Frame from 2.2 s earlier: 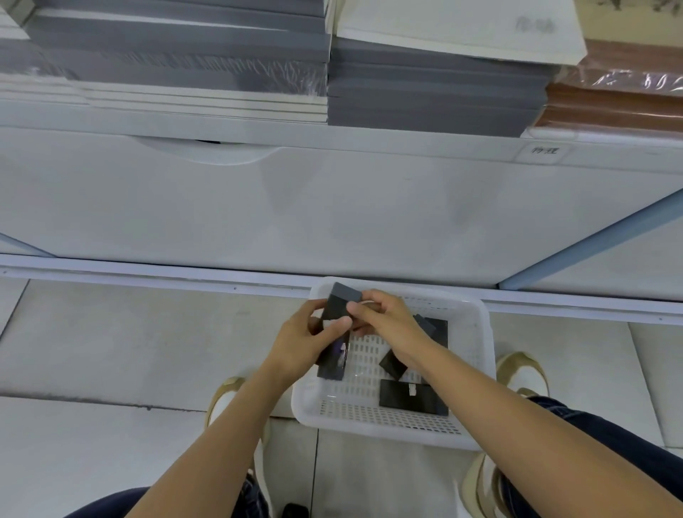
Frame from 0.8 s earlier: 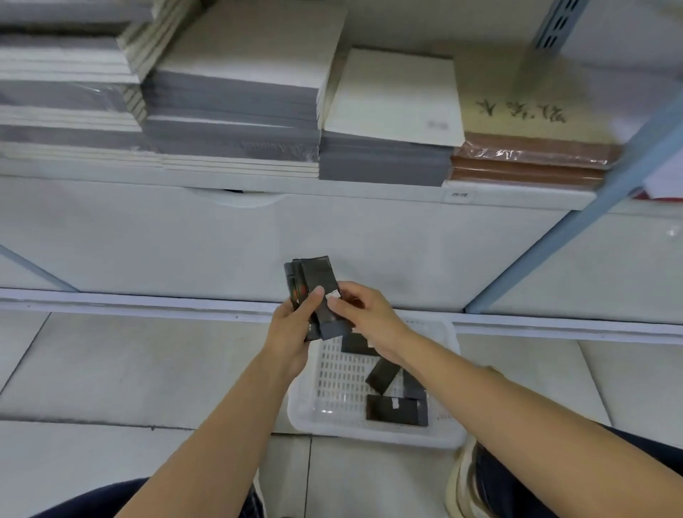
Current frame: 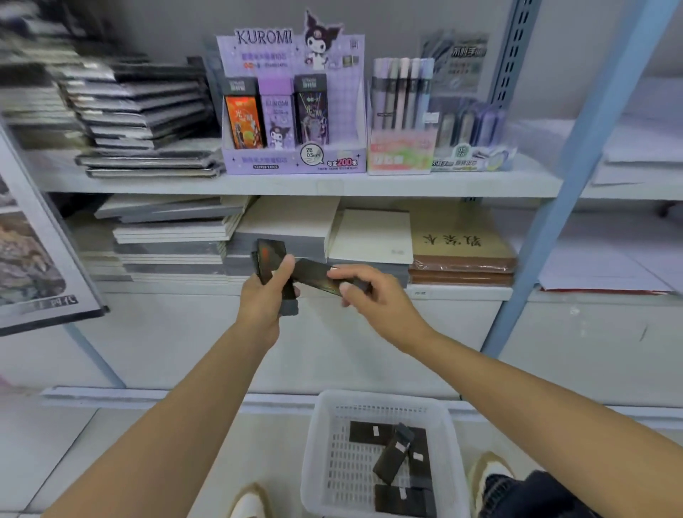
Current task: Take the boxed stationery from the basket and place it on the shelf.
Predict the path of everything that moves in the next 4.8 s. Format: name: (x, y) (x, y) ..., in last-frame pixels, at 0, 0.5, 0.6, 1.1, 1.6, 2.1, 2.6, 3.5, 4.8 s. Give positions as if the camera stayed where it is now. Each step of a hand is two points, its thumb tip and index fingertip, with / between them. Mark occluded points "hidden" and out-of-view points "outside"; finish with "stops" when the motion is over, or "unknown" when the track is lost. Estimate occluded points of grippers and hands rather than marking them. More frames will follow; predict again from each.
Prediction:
black stationery box with purple artwork: (327, 278) (304, 218) (309, 214) (336, 91) (316, 102) (314, 103) (319, 105) hidden hidden
black stationery box with orange artwork: (274, 273) (250, 222) (257, 222) (255, 160) (257, 138) (264, 147) (264, 147) (276, 141) (308, 120)
black stationery box with orange artwork: hidden hidden hidden (233, 147) (231, 124) (241, 131) (242, 131) (251, 120) (258, 110)
left hand: (294, 257)/(295, 267) (275, 214)/(267, 219) (281, 213)/(273, 217) (263, 155)/(267, 150) (266, 133)/(265, 129) (272, 141)/(272, 131) (271, 142)/(274, 133) (283, 137)/(281, 129) (300, 110)/(287, 98)
right hand: (343, 283)/(331, 273) (342, 230)/(326, 191) (339, 221)/(326, 188) (353, 73)/(358, 71) (312, 78)/(314, 71) (308, 81)/(309, 74) (316, 82)/(319, 72) (279, 85)/(281, 78) (309, 68)/(309, 30)

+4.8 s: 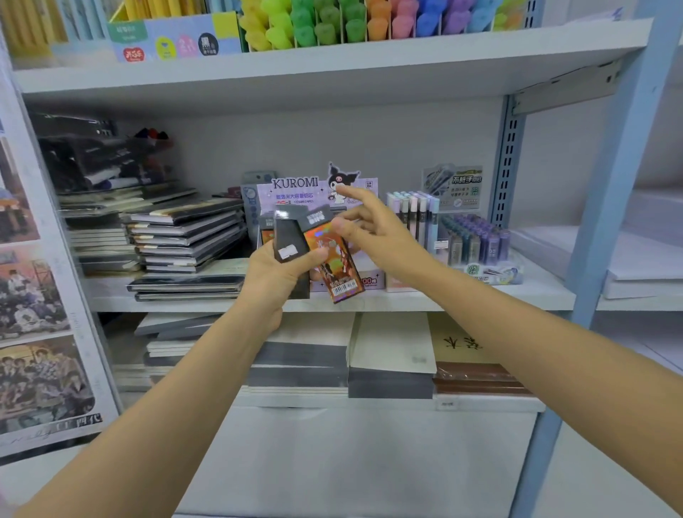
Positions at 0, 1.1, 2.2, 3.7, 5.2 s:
black stationery box with orange artwork: (333, 256) (335, 237) stops
black stationery box with orange artwork: (291, 252) (279, 272) (323, 258) (362, 228) (358, 233)
left hand: (327, 251)/(316, 241) (300, 266)/(299, 259) (322, 241)/(333, 256) (329, 307)/(339, 259) (327, 308)/(340, 259)
right hand: (335, 221)/(334, 190) (335, 220)/(334, 209) (333, 207)/(330, 212) (363, 210)/(357, 202) (370, 208)/(355, 201)

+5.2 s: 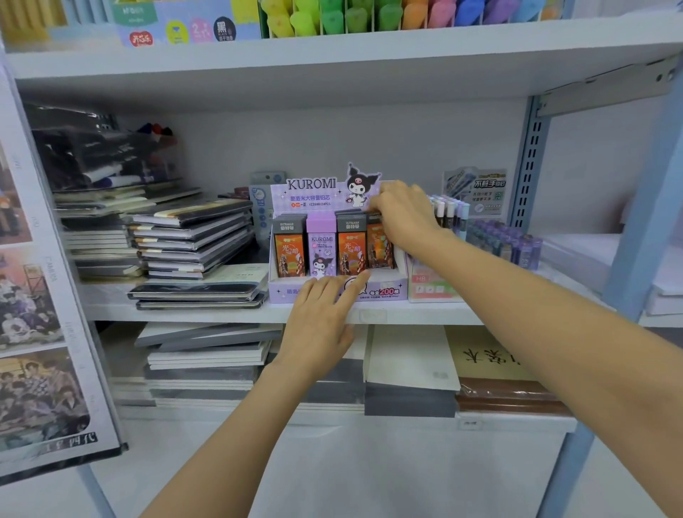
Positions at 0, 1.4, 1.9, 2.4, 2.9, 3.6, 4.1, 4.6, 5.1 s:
left hand: (346, 320)/(361, 268) (338, 376)/(347, 353) outside outside outside outside outside outside outside
right hand: (391, 213)/(374, 205) (363, 327)/(354, 329) outside outside outside outside outside outside outside

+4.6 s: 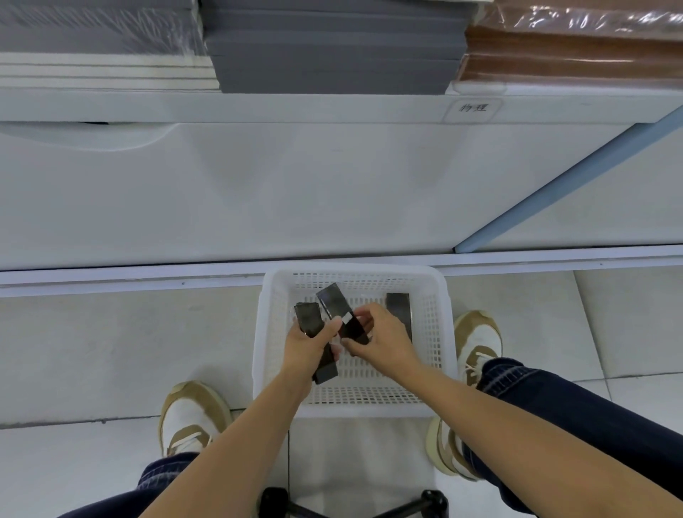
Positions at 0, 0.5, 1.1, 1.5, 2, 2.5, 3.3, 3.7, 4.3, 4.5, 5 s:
black stationery box with orange holographic artwork: (399, 318) (369, 330) (354, 344) (340, 305) hidden hidden hidden hidden hidden hidden hidden
black stationery box with purple artwork: (343, 314) (333, 325) (305, 310) (274, 269) (53, 31) hidden hidden hidden hidden hidden hidden
black stationery box with brown holographic artwork: (316, 340) (312, 337) (291, 317) (247, 274) outside hidden hidden hidden hidden hidden hidden
left hand: (340, 320)/(330, 322) (339, 323)/(329, 316) (322, 317)/(311, 312) (296, 273)/(278, 269) (153, 34)/(198, 73) unknown
right hand: (340, 339)/(351, 316) (366, 345)/(376, 316) (355, 358)/(353, 335) (354, 326)/(331, 254) unknown

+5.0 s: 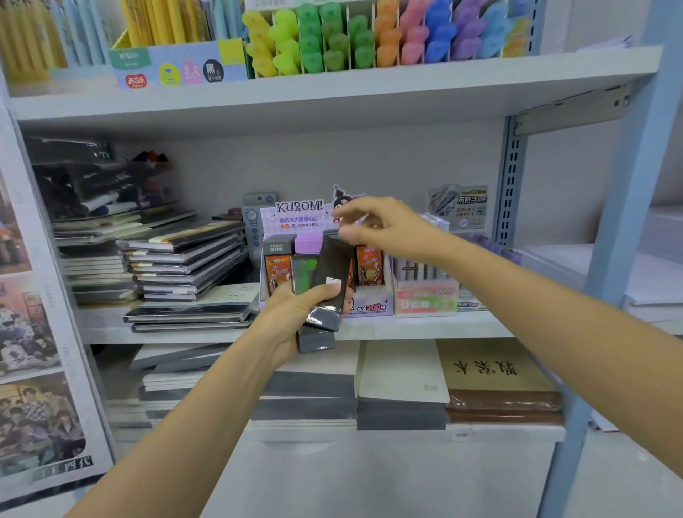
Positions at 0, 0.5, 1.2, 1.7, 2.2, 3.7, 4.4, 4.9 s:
black stationery box with purple artwork: (331, 282) (358, 265) (363, 240) (365, 269) (376, 253) (387, 268) (387, 268) hidden
black stationery box with brown holographic artwork: (311, 301) (313, 295) (310, 282) (319, 288) (315, 288) (354, 279) (361, 265) (374, 294)
black stationery box with dark red holographic artwork: hidden hidden hidden hidden (291, 281) (328, 305) (319, 297) (330, 299)
left hand: (341, 285)/(334, 283) (347, 274)/(343, 278) (341, 248)/(338, 256) (349, 267)/(343, 267) (315, 274)/(321, 270) (356, 283)/(354, 280) (316, 229)/(348, 261) (364, 284)/(360, 277)
right hand: (341, 231)/(332, 218) (373, 235)/(361, 217) (374, 254)/(368, 269) (355, 230)/(344, 218) (381, 226)/(376, 220) (367, 232)/(362, 239) (380, 271)/(366, 270) (360, 257)/(346, 232)

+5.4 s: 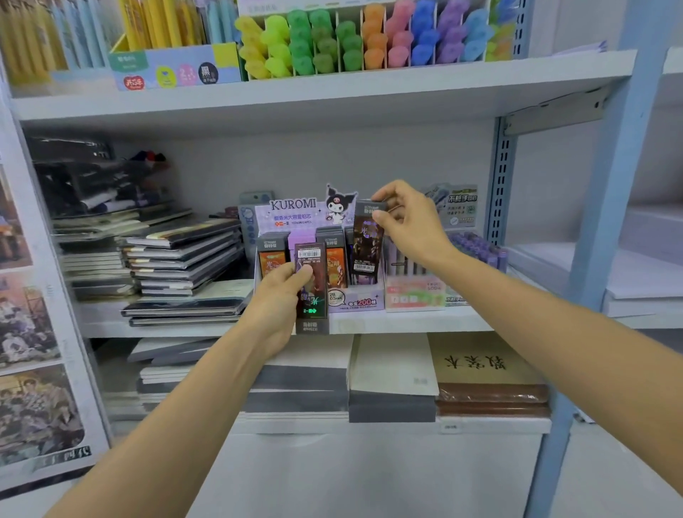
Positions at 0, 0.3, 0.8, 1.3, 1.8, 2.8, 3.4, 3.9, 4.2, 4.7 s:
black stationery box with brown holographic artwork: (367, 241) (358, 254) (362, 253) (360, 258) (360, 257) (360, 267) stops
black stationery box with dark red holographic artwork: (312, 288) (315, 296) (314, 293) (308, 282) (308, 280) (336, 258) stops
left hand: (309, 267)/(324, 269) (313, 277)/(315, 277) (306, 283)/(298, 270) (299, 289)/(299, 273) (309, 295)/(306, 273) (302, 330)/(310, 290) (306, 325)/(309, 289) (297, 241)/(288, 230) (308, 251)/(289, 227) (341, 254)/(333, 224)
right hand: (376, 212)/(374, 201) (360, 230)/(358, 220) (365, 230)/(363, 221) (363, 237)/(362, 229) (361, 226)/(359, 215) (329, 243)/(322, 227) (325, 252)/(323, 216) (318, 245)/(328, 239) (326, 256)/(333, 233) (358, 252)/(357, 235)

